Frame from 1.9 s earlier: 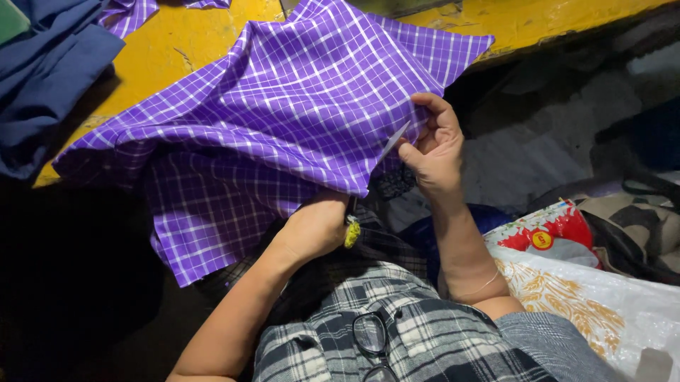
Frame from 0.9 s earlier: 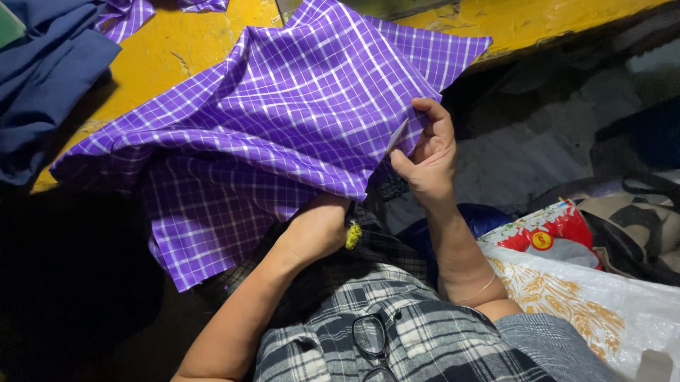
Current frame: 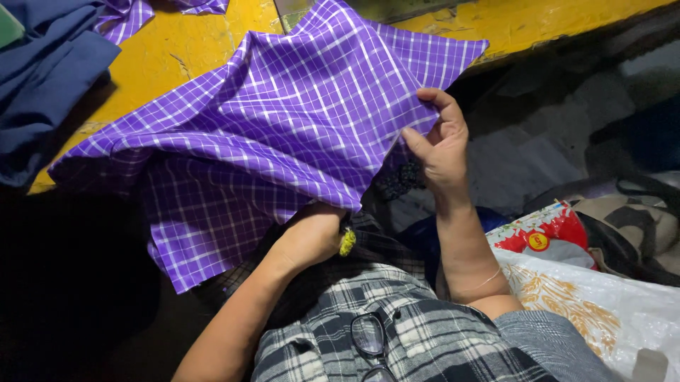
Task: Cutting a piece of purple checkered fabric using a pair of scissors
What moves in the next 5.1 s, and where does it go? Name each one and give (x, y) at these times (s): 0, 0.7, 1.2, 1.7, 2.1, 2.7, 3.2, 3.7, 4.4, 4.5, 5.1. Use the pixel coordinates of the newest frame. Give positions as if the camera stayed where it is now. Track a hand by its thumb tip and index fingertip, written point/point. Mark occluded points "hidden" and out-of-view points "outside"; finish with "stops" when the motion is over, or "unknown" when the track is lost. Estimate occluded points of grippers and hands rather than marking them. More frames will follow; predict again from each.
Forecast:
scissors with yellow-wrapped handles: (355, 212) (368, 190) (370, 188) (372, 184) (375, 182) (378, 182) (379, 179) (382, 174) (382, 185) (382, 185) (389, 178)
left hand: (349, 229)/(350, 215) (348, 230)/(351, 216) (354, 227)/(360, 207) (359, 230)/(362, 201) (359, 231)/(360, 213) (360, 233)/(364, 213) (364, 225)/(369, 204) (368, 220)/(376, 191) (363, 232)/(375, 200) (362, 228)/(375, 197) (376, 229)/(387, 180)
right hand: (401, 130)/(423, 94) (402, 140)/(432, 92) (399, 147)/(431, 95) (403, 148)/(434, 95) (417, 130)/(454, 77) (410, 140)/(443, 80) (411, 140)/(445, 82) (406, 146)/(439, 88) (424, 136)/(457, 81) (424, 139)/(457, 80) (425, 147)/(451, 81)

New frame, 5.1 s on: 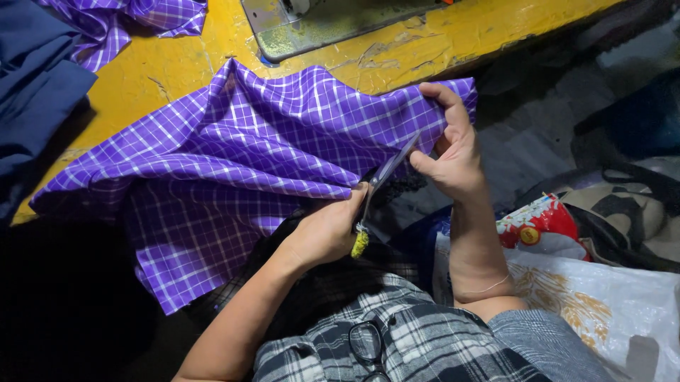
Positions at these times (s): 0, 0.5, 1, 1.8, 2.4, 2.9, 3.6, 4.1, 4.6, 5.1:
scissors with yellow-wrapped handles: (373, 185) (375, 182) (376, 182) (377, 185) (380, 181) (383, 178) (388, 174) (386, 183) (389, 180) (393, 176)
left hand: (364, 236)/(372, 186) (365, 231)/(374, 185) (362, 231)/(372, 191) (358, 231)/(373, 196) (359, 227)/(375, 191) (362, 224)/(379, 192) (365, 222)/(387, 188) (363, 228)/(382, 196) (364, 219)/(379, 195) (369, 214)/(382, 185)
right hand: (405, 152)/(423, 87) (403, 153)/(422, 88) (403, 152)/(423, 86) (426, 129)/(456, 76) (413, 147)/(437, 88) (415, 151)/(440, 90) (412, 153)/(435, 92) (436, 129)/(469, 76) (430, 134)/(471, 79) (425, 142)/(464, 86)

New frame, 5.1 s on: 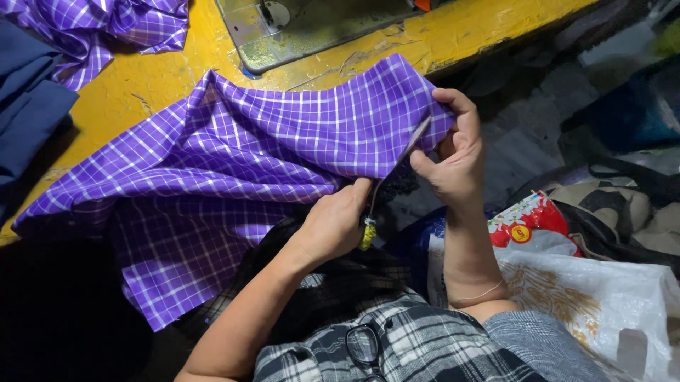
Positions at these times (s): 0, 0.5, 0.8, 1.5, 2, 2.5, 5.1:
scissors with yellow-wrapped handles: (379, 181) (380, 185) (386, 180) (389, 174) (394, 171) (396, 166) (100, 110)
large purple checkered fabric: (234, 169) (235, 169) (236, 170) (233, 170) (233, 171) (233, 171) (248, 175)
left hand: (357, 220)/(368, 191) (358, 226)/(368, 197) (364, 217)/(373, 190) (363, 219)/(373, 186) (369, 217)/(375, 187) (376, 213)/(383, 179) (178, 90)/(21, 17)
right hand: (408, 147)/(442, 92) (426, 128)/(462, 82) (423, 139)/(458, 88) (417, 142)/(450, 95) (430, 127)/(472, 88) (430, 129)/(470, 90) (309, 176)/(265, 107)

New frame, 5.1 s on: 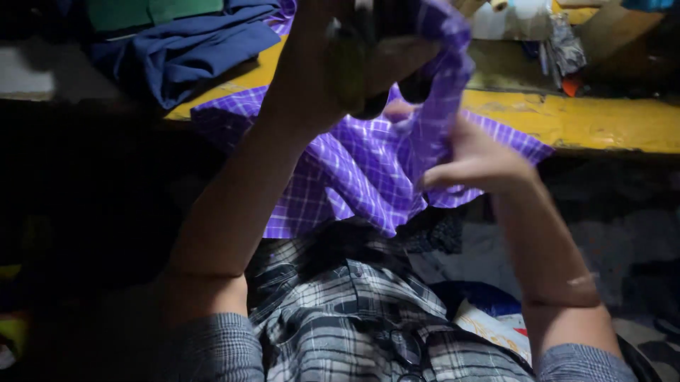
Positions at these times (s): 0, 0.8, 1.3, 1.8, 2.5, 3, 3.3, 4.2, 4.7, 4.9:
scissors with yellow-wrapped handles: (359, 53) outside (187, 86) (295, 130) (257, 148) (290, 168) (287, 166) (275, 283) (286, 277) (286, 274)
large purple checkered fabric: (353, 164) (353, 164) (353, 164) (346, 125) (342, 129) (332, 107) (339, 112) (319, 141) (316, 149) (314, 151)
purple checkered fabric offcut: (438, 85) outside hidden hidden hidden hidden hidden hidden hidden hidden
left hand: (412, 63)/outside outside (237, 122)/(204, 69) (324, 185)/(314, 134) (310, 195)/(286, 148) (326, 214)/(315, 170) (322, 218)/(312, 171) (266, 347)/(276, 295) (262, 320)/(287, 277) (257, 313)/(286, 270)
right hand: (424, 179)/(415, 110) outside (382, 145)/(389, 91) (391, 59)/(382, 44) (340, 78)/(355, 71) (351, 62)/(361, 37) (359, 203)/(365, 192) (330, 219)/(329, 202) (325, 228)/(330, 203) (323, 228)/(329, 201)

